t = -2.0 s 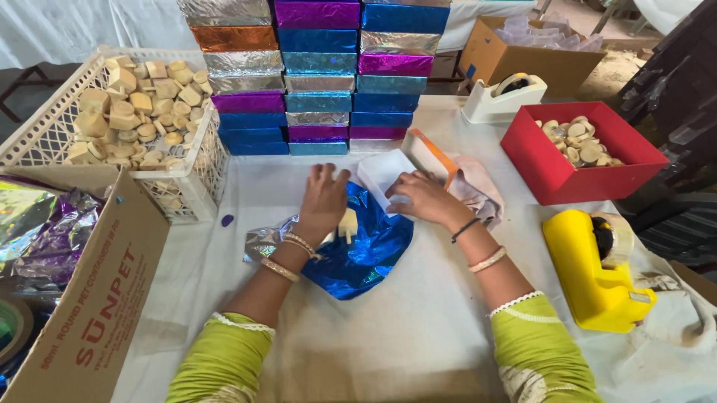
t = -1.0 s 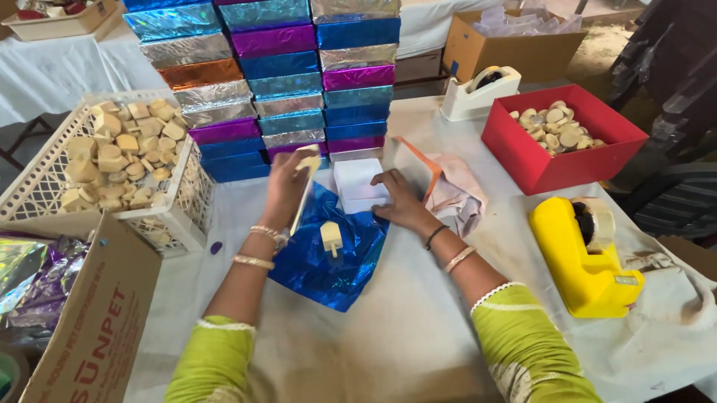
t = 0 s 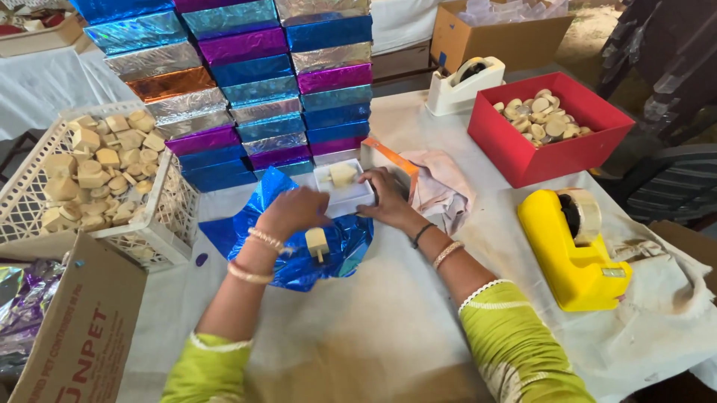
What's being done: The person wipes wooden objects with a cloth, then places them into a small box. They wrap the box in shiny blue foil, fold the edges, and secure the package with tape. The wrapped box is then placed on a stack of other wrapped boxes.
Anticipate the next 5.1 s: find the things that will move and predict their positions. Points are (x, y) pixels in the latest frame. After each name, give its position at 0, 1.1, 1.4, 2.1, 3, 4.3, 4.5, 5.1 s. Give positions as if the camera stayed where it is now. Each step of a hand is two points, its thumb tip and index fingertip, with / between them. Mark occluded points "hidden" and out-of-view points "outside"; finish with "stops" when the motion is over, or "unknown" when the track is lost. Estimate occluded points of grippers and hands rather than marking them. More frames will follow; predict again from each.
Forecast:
shiny blue foil sheet: (294, 233) (294, 233) (294, 233) (295, 240) (308, 235) stops
wooden spinning top: (317, 241) (337, 188) (338, 192) (352, 191) stops
small round wooden piece in clear plastic: hidden hidden hidden hidden (364, 212) (374, 198) stops
left hand: (328, 221)/(321, 209) (352, 192)/(340, 189) (345, 200)/(342, 189) (323, 222)/(321, 190) (351, 213)/(352, 211) (378, 210)/(368, 181) (379, 209)/(367, 180) (375, 207)/(367, 174)
right hand: (359, 211)/(359, 181) (361, 209)/(359, 178) (364, 208)/(361, 182) (356, 234)/(343, 225) (380, 228)/(378, 218) (376, 190)/(368, 185) stops

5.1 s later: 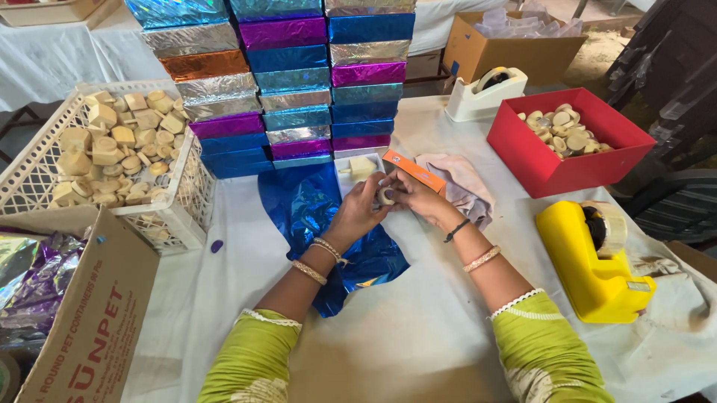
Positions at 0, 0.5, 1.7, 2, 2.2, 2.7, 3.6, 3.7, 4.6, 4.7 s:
small white box base: (361, 175) (361, 175) (343, 174) (342, 173) (342, 177) (346, 186) (338, 189) (340, 192) (345, 195) (346, 196)
orange printed box lid: (416, 172) (416, 172) (416, 172) (416, 172) (416, 172) (403, 211) (344, 174) (340, 176) (335, 188) (336, 189)
wooden spinning top: (363, 168) (363, 168) (345, 163) (345, 164) (350, 171) (350, 171) hidden hidden hidden hidden
small round wooden piece in clear plastic: (387, 196) (390, 194) (364, 177) (363, 177) (366, 184) (366, 184) hidden hidden hidden hidden
left hand: (389, 207)/(384, 174) (387, 215)/(385, 178) (342, 187)/(339, 193) (339, 184)/(336, 190) (332, 182)/(330, 185) (350, 212)/(334, 175) (335, 179)/(328, 168) (337, 180)/(328, 169) (334, 194)/(326, 174) (335, 195)/(327, 175)
right hand: (387, 193)/(384, 185) (384, 206)/(389, 187) (363, 177)/(353, 162) (364, 177)/(356, 164) (370, 171)/(369, 161) (390, 218)/(401, 211) (370, 152)/(376, 147) (366, 157)/(375, 144) (357, 168)/(359, 156) (357, 171)/(362, 157)

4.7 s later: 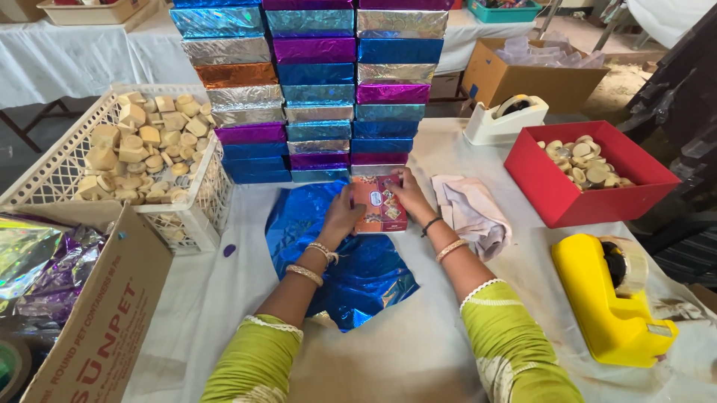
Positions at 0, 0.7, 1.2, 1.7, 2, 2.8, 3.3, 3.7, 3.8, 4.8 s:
shiny blue foil sheet: (338, 255) (339, 250) (333, 232) (333, 246) (329, 237) (345, 238) (352, 257) (347, 250) (337, 234) (286, 252)
orange printed box lid: (379, 203) (374, 201) (370, 200) (380, 197) (400, 212) (400, 212) (400, 212) (400, 212) (400, 212) (401, 200)
left hand: (364, 207)/(357, 185) (346, 198)/(343, 182) (325, 216)/(321, 187) (323, 215)/(315, 186) (322, 215)/(315, 188) (321, 214)/(335, 184) (371, 249)/(373, 235) (368, 259)/(376, 224) (370, 251)/(370, 219) (322, 252)/(318, 211)
right hand: (386, 184)/(391, 171) (358, 199)/(354, 183) (353, 207)/(353, 195) (369, 221)/(369, 210) (348, 306)/(326, 273) (372, 171)/(378, 168) (357, 188)/(369, 187) (384, 167)/(391, 164) (396, 168)/(408, 164) (348, 199)/(363, 194)

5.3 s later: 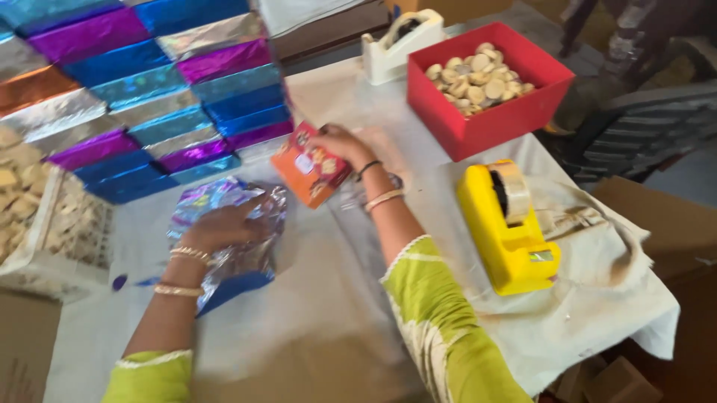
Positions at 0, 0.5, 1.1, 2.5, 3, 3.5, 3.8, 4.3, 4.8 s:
shiny blue foil sheet: (227, 241) (247, 240) (262, 256) (294, 238) (298, 231) (303, 232) (302, 230) (300, 239) (298, 238)
small white box base: hidden hidden (262, 166) (291, 214) stops
orange printed box lid: (310, 165) (225, 174) (187, 197) (268, 253) (277, 246) (285, 246) (289, 244) (296, 242) (294, 240)
left hand: (270, 235)/(268, 195) (300, 215)/(297, 201) (348, 277)/(329, 239) (278, 253)/(279, 211) (278, 245)/(281, 207) (283, 246)/(284, 208) (283, 245)/(284, 208) (284, 246)/(284, 208) (251, 209)/(228, 171)
right hand: (308, 143)/(316, 140) (274, 145)/(281, 119) (261, 190)/(254, 151) (325, 161)/(318, 153) (328, 151)/(325, 139) (334, 154)/(328, 138) (316, 158)/(316, 149) (331, 201)/(323, 196) (336, 219)/(314, 190)

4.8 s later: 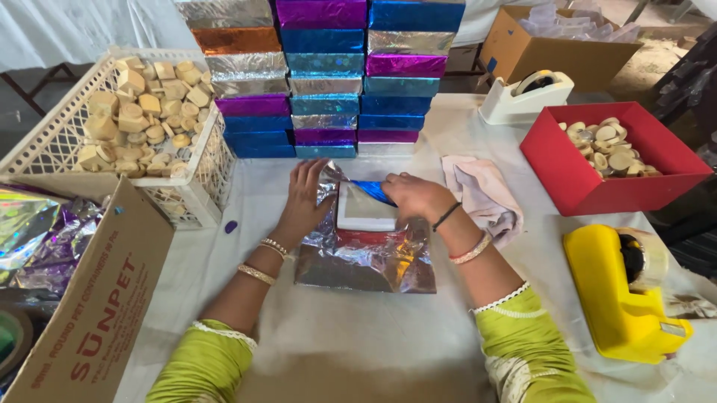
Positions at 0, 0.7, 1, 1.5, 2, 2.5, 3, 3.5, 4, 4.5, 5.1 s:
shiny blue foil sheet: (365, 235) (365, 237) (365, 238) (364, 238) (365, 241) (367, 241) (358, 241) (363, 220) (373, 216) stops
small white box base: (367, 209) (366, 218) (366, 218) (369, 222) (376, 222) (378, 224) (381, 221) (379, 213) hidden hidden hidden
orange printed box lid: (365, 235) (366, 237) (366, 237) (374, 236) (379, 236) (381, 237) (383, 235) hidden hidden hidden hidden
left hand: (332, 198)/(327, 160) (319, 200)/(317, 191) (311, 182)/(317, 174) (357, 238)/(358, 214) (356, 238)/(364, 214) (356, 238)/(368, 213) (358, 238)/(370, 212) (356, 232)/(373, 211) (352, 204)/(361, 195) (350, 210)/(352, 184) (345, 204)/(357, 201)
right hand: (402, 227)/(387, 196) (399, 227)/(387, 201) (400, 225)/(388, 203) (401, 213)/(388, 201) (408, 228)/(392, 211) (403, 237)/(396, 220) (382, 308)/(377, 274) (413, 230)/(399, 221) (401, 190)/(395, 186) (405, 194)/(398, 187) (404, 202)/(390, 187)

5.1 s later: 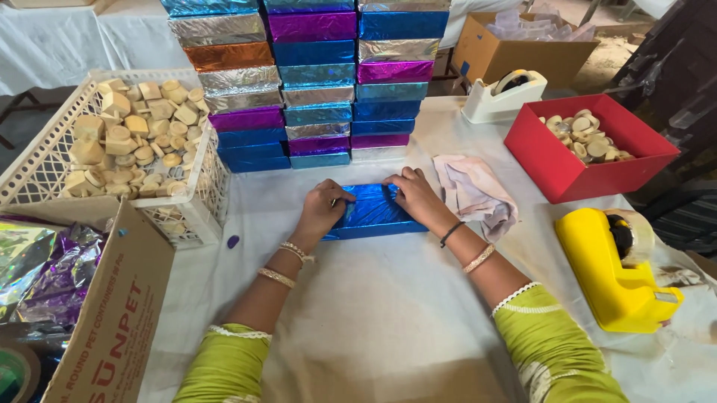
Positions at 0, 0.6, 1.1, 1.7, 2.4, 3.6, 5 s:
left hand: (341, 203)/(352, 198) (305, 187)/(319, 183) (383, 229)/(373, 202) (380, 231)/(374, 196) (376, 222)/(377, 198) (368, 221)/(370, 198) (367, 222)/(368, 199)
right hand: (398, 196)/(384, 183) (398, 195)/(382, 184) (397, 195)/(382, 184) (405, 201)/(399, 185) (406, 200)/(405, 189) (656, 282)/(657, 278) (671, 288)/(670, 287)

